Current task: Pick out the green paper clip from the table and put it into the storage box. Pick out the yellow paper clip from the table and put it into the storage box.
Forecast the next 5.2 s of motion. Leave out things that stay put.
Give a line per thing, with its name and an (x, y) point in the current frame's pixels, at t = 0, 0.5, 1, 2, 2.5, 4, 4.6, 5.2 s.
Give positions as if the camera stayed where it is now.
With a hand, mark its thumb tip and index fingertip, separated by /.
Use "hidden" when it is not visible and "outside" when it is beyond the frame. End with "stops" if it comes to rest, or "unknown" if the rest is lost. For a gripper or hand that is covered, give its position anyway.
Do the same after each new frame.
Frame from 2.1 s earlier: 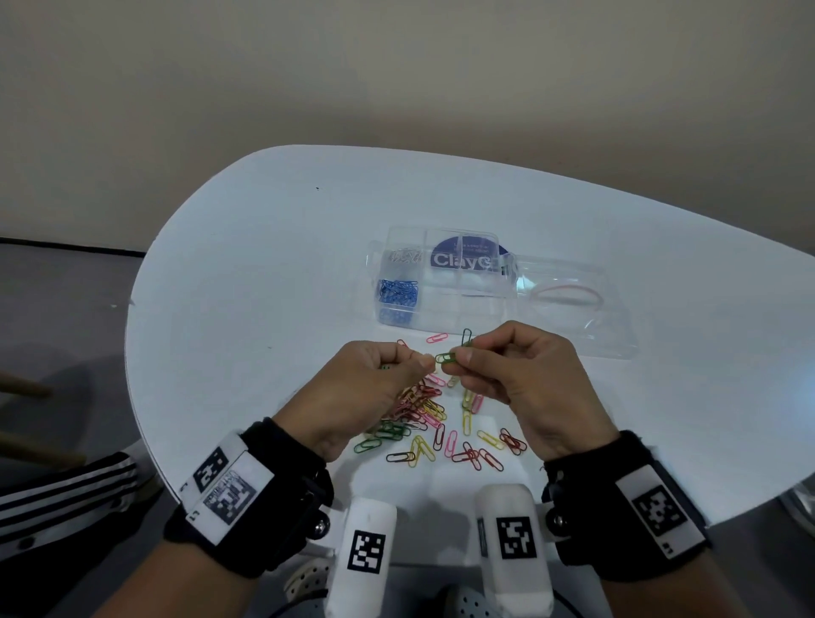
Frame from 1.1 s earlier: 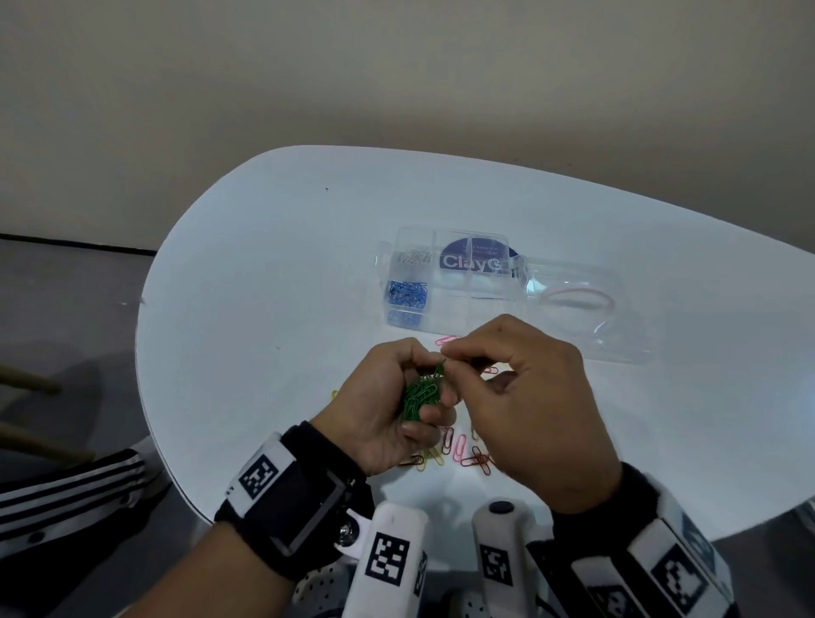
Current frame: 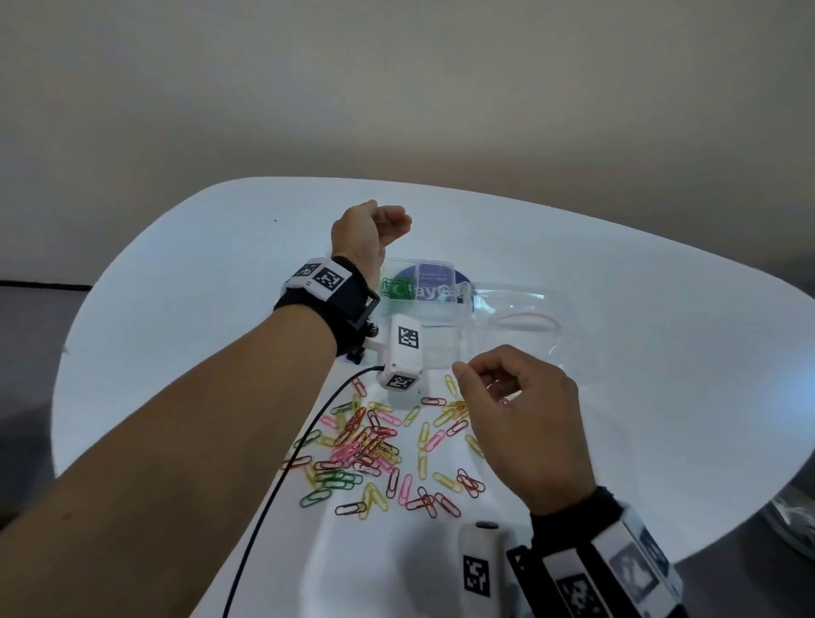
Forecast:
small bunch of green paper clips: hidden hidden hidden hidden hidden (335, 429) (408, 260) hidden
left hand: (377, 212)/(403, 214) (332, 364)/(332, 368) (320, 441)/(305, 435) (312, 493)/(313, 499) (312, 498)/(314, 501) (349, 395)/(370, 411) (404, 226)/(425, 225) (355, 341)/(344, 355)
right hand: (462, 361)/(465, 381) (414, 379)/(418, 397) (324, 494)/(316, 475) (369, 436)/(368, 445) (347, 505)/(340, 510) (378, 338)/(385, 349) (487, 336)/(487, 355) (449, 350)/(449, 365)

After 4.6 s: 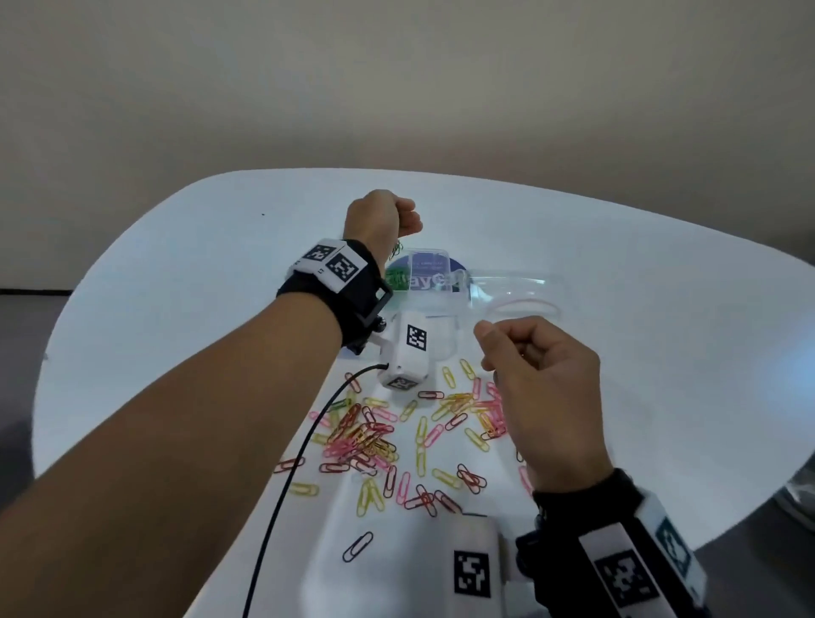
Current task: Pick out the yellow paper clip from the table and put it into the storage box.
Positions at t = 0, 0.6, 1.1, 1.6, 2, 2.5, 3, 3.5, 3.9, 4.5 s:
green paper clip: hidden (332, 406) hidden hidden hidden (378, 367) (383, 255) hidden hidden hidden
left hand: (392, 212)/(413, 210) (344, 335)/(333, 350) (340, 412)/(327, 419) (316, 389)/(329, 387) (318, 400)/(332, 402) (369, 355)/(377, 369) (387, 210)/(399, 208) (378, 276)/(380, 290) (431, 401)/(426, 402) (392, 357)/(394, 363)
right hand: (482, 324)/(482, 344) (443, 341)/(443, 356) (391, 358)/(393, 373) (352, 450)/(353, 450) (365, 412)/(371, 428) (401, 367)/(405, 377) (414, 385)/(428, 412) (522, 340)/(523, 359) (542, 389)/(537, 395) (533, 413)/(536, 424)

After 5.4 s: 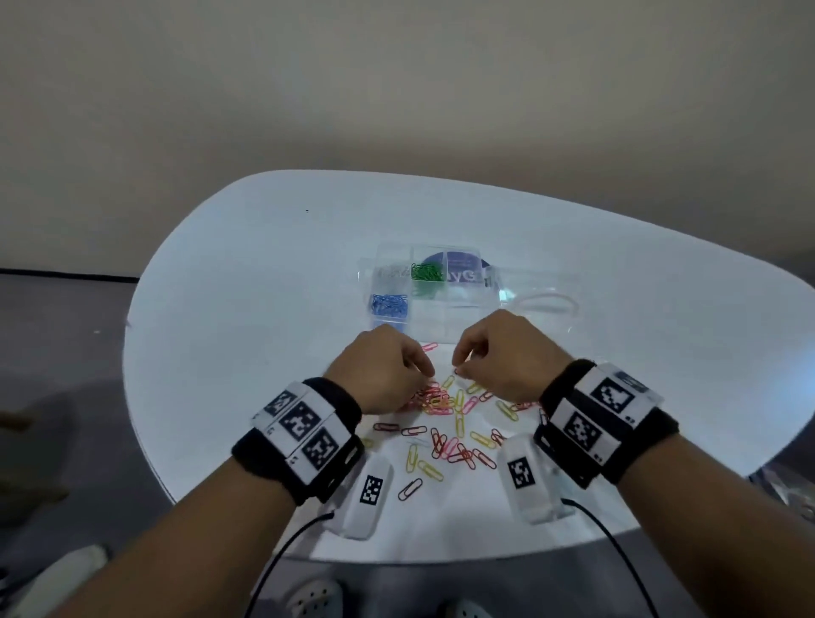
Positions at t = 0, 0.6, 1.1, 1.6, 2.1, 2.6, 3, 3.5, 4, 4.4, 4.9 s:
bunch of yellow paper clips: hidden hidden hidden (441, 374) (429, 373) (417, 372) hidden hidden hidden hidden hidden
pink paper clip: hidden hidden hidden (421, 369) (419, 372) (427, 329) (449, 348) stops
left hand: (428, 373)/(433, 376) (415, 383)/(400, 384) (421, 349)/(430, 356) (442, 356)/(468, 356) (425, 338)/(464, 357) (410, 315)/(442, 351) (441, 374)/(431, 386) (440, 413)/(442, 403) (425, 416)/(427, 403) (471, 414)/(448, 402) (451, 390)/(436, 398)
right hand: (458, 365)/(451, 369) (465, 383)/(457, 386) (457, 392)/(454, 397) (458, 342)/(450, 337) (426, 368)/(414, 361) (431, 331)/(433, 337) (442, 393)/(437, 388) (461, 391)/(456, 396) (450, 393)/(458, 392) (479, 380)/(479, 379) (482, 440)/(483, 444)

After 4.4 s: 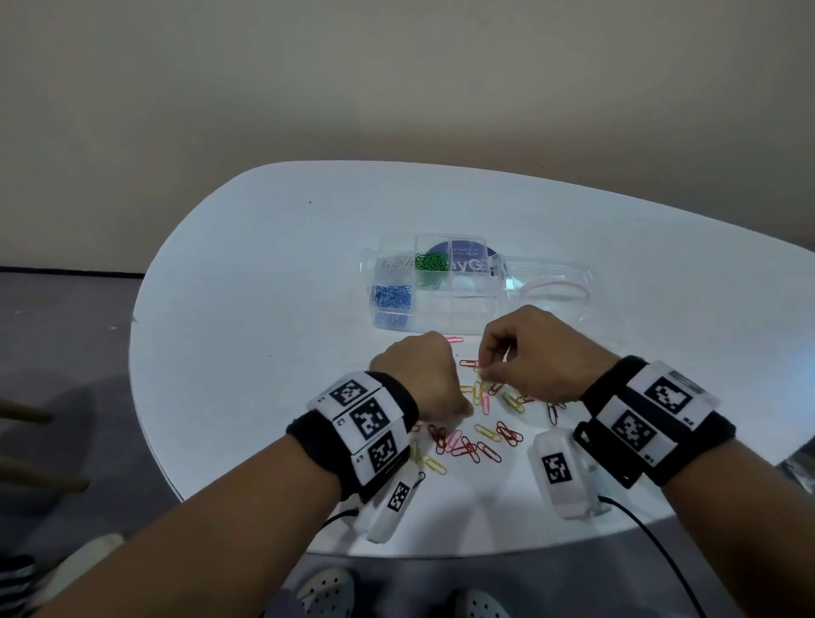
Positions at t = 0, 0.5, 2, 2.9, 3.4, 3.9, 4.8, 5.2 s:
left hand: (475, 406)/(451, 394) (453, 382)/(438, 391) (416, 449)/(406, 452) (359, 337)/(335, 360) (401, 402)/(405, 392) (390, 396)/(383, 401) (360, 403)/(356, 409) (364, 425)/(346, 436)
right hand: (482, 371)/(483, 371) (485, 433)/(487, 437) (447, 469)/(440, 473) (417, 427)/(422, 435) (430, 436)/(428, 444) (426, 385)/(408, 390) (410, 391)/(419, 394) (402, 387)/(411, 389)

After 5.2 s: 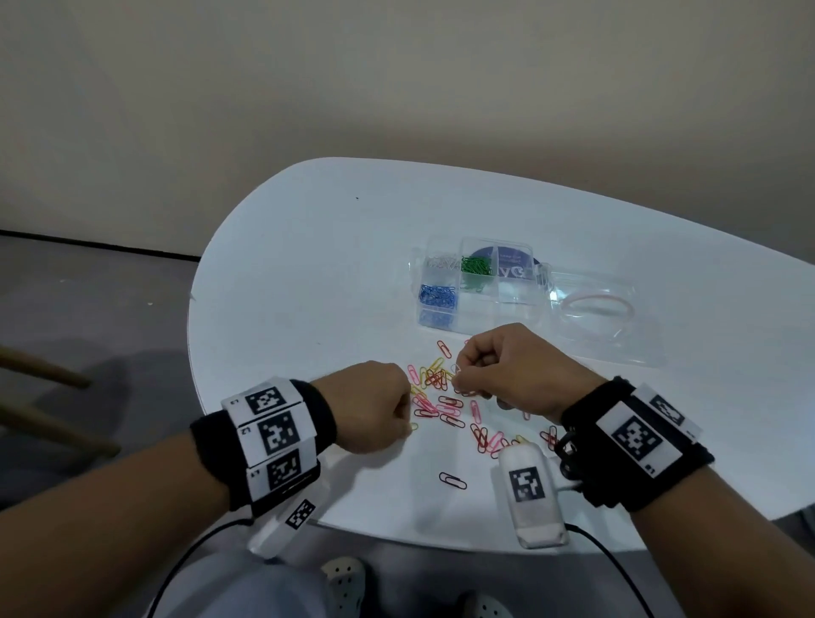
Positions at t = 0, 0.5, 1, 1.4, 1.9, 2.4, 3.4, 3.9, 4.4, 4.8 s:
bunch of yellow paper clips: hidden (441, 339) (430, 289) (474, 291) (477, 304) stops
left hand: (409, 418)/(391, 426) (450, 310)/(463, 310) (437, 272)/(435, 267) (476, 234)/(486, 239) (436, 286)/(431, 301) (423, 382)/(435, 375) (391, 346)/(393, 345) (376, 393)/(397, 385) (386, 369)/(385, 369) (426, 329)/(441, 330)
right hand: (452, 384)/(462, 386) (450, 319)/(452, 320) (493, 231)/(501, 250) (563, 289)/(563, 306) (510, 310)/(510, 320) (446, 357)/(421, 358) (436, 375)/(420, 371) (411, 382)/(424, 359) (416, 387)/(420, 369) (428, 316)/(444, 323)

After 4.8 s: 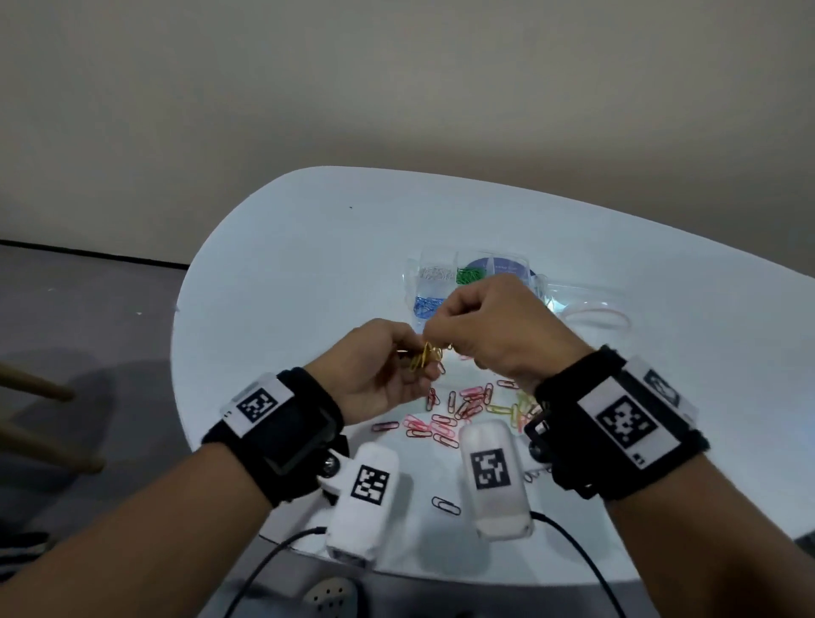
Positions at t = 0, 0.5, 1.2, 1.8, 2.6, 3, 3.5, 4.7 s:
small bunch of yellow paper clips: (427, 357) hidden hidden (478, 355) hidden hidden hidden hidden
left hand: (417, 345)/(433, 346) (532, 394)/(507, 397) (483, 414)/(471, 390) (485, 354)/(475, 350) (494, 401)/(474, 400) (470, 409)/(461, 402) (465, 408)/(457, 398) (441, 342)/(435, 333)
right hand: (419, 333)/(436, 340) (541, 380)/(537, 382) (527, 397)/(524, 390) (525, 361)/(535, 368) (536, 394)/(541, 391) (531, 398)/(533, 397) (527, 386)/(531, 393) (473, 349)/(482, 347)

